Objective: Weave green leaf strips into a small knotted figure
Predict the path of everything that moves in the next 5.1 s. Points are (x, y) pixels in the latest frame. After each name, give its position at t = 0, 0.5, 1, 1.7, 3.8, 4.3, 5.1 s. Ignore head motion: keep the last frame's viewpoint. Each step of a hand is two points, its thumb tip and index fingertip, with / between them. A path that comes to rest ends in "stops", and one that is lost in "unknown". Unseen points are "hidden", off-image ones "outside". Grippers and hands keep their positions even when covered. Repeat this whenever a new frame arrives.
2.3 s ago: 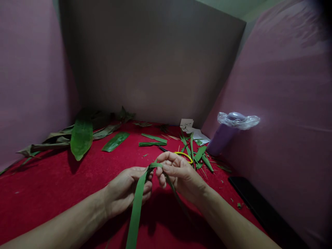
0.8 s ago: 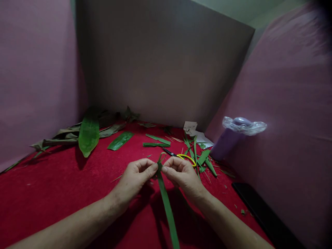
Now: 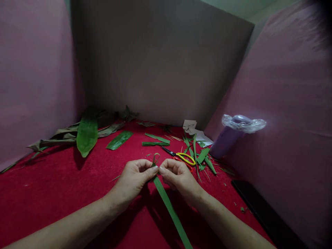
green woven leaf strip: (156, 174) (156, 176) (154, 177) (154, 168) (148, 160) (149, 162) (154, 167)
left hand: (162, 168)/(156, 175) (161, 164)/(155, 171) (161, 166)/(151, 177) (158, 161)/(151, 170) (152, 153)/(148, 157) (153, 154)/(149, 159) (158, 160)/(154, 167)
right hand: (159, 167)/(164, 174) (158, 168)/(163, 174) (155, 172)/(161, 177) (167, 157)/(160, 168) unknown

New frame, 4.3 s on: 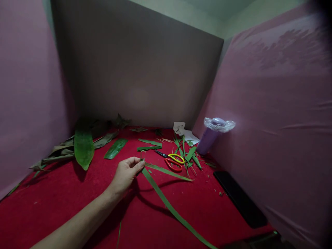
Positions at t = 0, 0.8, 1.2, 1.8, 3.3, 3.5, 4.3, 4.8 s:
green woven leaf strip: (145, 168) (149, 172) (149, 168) (151, 171) (149, 170) (149, 169) (152, 173) (151, 175)
left hand: (148, 161)/(145, 165) (152, 166)/(150, 172) (152, 165)/(149, 169) (153, 165)/(150, 172) (151, 165)/(147, 172) (150, 165)/(146, 171) (154, 169)/(150, 176) (157, 172)/(151, 177)

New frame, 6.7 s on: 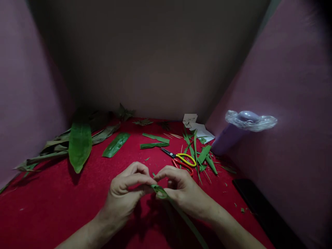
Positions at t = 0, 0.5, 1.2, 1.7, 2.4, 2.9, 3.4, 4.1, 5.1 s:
green woven leaf strip: (158, 190) (160, 192) (163, 192) (168, 187) (159, 198) (162, 197) (160, 197) (160, 189) (160, 197)
left hand: (154, 185)/(159, 186) (153, 194)/(162, 196) (156, 197)/(166, 203) (153, 197)/(162, 192) (142, 212)/(159, 200) (144, 213)/(160, 199) (148, 199)/(160, 192) (155, 202)/(161, 198) (144, 221)/(159, 206)
right hand: (156, 195)/(155, 186) (169, 179)/(160, 179) (173, 207)/(162, 206) (178, 233)/(160, 219) (172, 216)/(174, 213) (169, 212)/(173, 212) (180, 203)/(166, 200) (174, 204)/(169, 210) (169, 201)/(172, 207)

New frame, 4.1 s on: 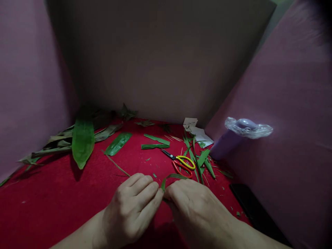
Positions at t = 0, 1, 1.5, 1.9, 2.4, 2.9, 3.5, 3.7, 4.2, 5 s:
green woven leaf strip: (163, 187) (164, 194) (165, 197) (166, 199) (167, 204) (168, 204) (170, 207) (170, 204) (169, 199) (168, 196)
left hand: (159, 198)/(165, 196) (150, 215)/(163, 203) (152, 220)/(167, 208) (151, 230)/(167, 215) (155, 230)/(168, 222) (153, 232)/(168, 219) (152, 231)/(170, 213) (149, 221)/(166, 208) (150, 203)/(163, 200) (153, 201)/(164, 199)
right hand: (176, 202)/(172, 208) (172, 199)/(175, 204) (173, 198)/(174, 203) (174, 204)/(173, 213) (171, 212)/(181, 219) (177, 215)/(180, 218) (177, 208)/(178, 211) (183, 206)/(175, 204) (188, 203)/(178, 191) (187, 199)/(176, 194)

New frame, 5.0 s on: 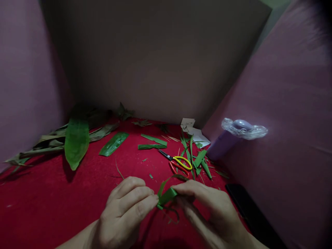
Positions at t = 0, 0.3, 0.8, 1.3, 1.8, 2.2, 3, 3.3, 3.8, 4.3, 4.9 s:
green woven leaf strip: (163, 199) (160, 196) (161, 195) (160, 186) (161, 186) (160, 180) (155, 183) stops
left hand: (148, 204)/(160, 202) (149, 200)/(159, 200) (147, 197)/(157, 196) (138, 191)/(152, 187) (140, 191)/(154, 189) (139, 187)/(151, 184) (142, 188)/(153, 185) (141, 189)/(153, 188) (140, 189)/(153, 187) (143, 189)/(154, 187) (143, 188)/(154, 186)
right hand: (183, 201)/(172, 196) (180, 204)/(172, 187) (174, 214)/(172, 189) (175, 208)/(176, 192) (179, 204)/(177, 188) (180, 189)/(180, 181) (166, 188)/(162, 186) (170, 184)/(160, 178) (171, 179)/(158, 176) (170, 189)/(158, 176) (169, 188)/(162, 182)

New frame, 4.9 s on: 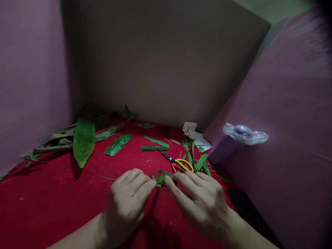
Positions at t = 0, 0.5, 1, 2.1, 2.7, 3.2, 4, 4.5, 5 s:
green woven leaf strip: (160, 181) (160, 177) (161, 177) (162, 183) (160, 185) (161, 189) (165, 205) (166, 211) (165, 210)
left hand: (148, 186)/(159, 184) (143, 184)/(155, 181) (144, 182)/(156, 179) (148, 180)/(152, 181) (148, 183)/(155, 183) (149, 187)/(159, 189) (146, 211)/(163, 212) unknown
right hand: (174, 186)/(166, 181) (181, 190)/(173, 185) (180, 191)/(173, 184) (174, 207)/(170, 205) (173, 180)/(163, 176) (175, 180)/(167, 178) (180, 185)/(176, 179) (177, 207)/(179, 220) (171, 212)/(172, 221)

